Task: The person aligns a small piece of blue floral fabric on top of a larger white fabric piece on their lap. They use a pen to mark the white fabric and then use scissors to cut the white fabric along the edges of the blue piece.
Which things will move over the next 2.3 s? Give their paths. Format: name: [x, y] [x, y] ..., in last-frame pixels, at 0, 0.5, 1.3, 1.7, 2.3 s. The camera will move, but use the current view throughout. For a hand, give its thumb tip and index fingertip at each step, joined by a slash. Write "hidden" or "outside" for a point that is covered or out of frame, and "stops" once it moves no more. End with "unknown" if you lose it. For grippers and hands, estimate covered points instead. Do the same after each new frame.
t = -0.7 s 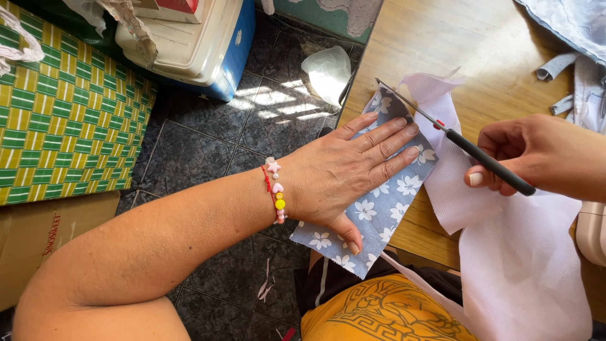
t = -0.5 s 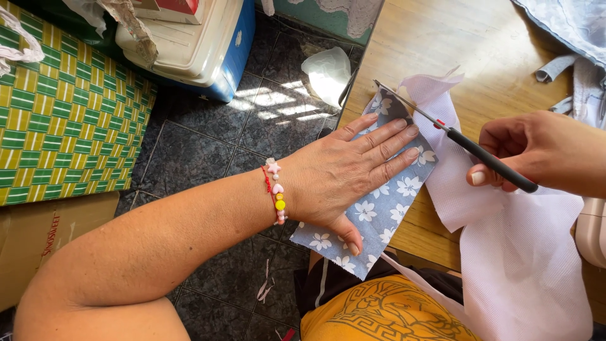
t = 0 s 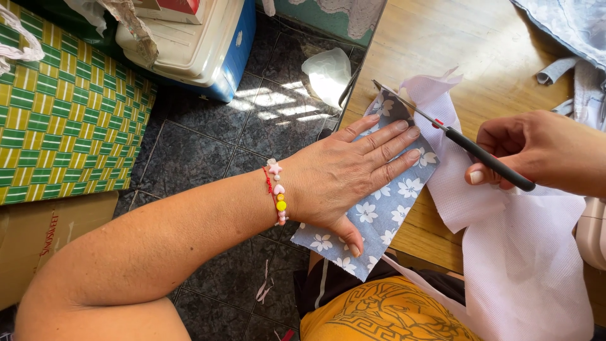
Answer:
black-handled scissors: [451, 134] [451, 132] [458, 125] [524, 147] [507, 190]
blue floral fabric piece: [380, 198] [380, 198] [380, 198] [379, 190] [420, 135]
large white fabric piece: [503, 227] [503, 227] [500, 221] [505, 233] [513, 263]
right hand: [463, 178]/[493, 170] [466, 177]/[494, 167] [468, 174]/[498, 166] [507, 207]/[520, 193] [521, 237]/[532, 212]

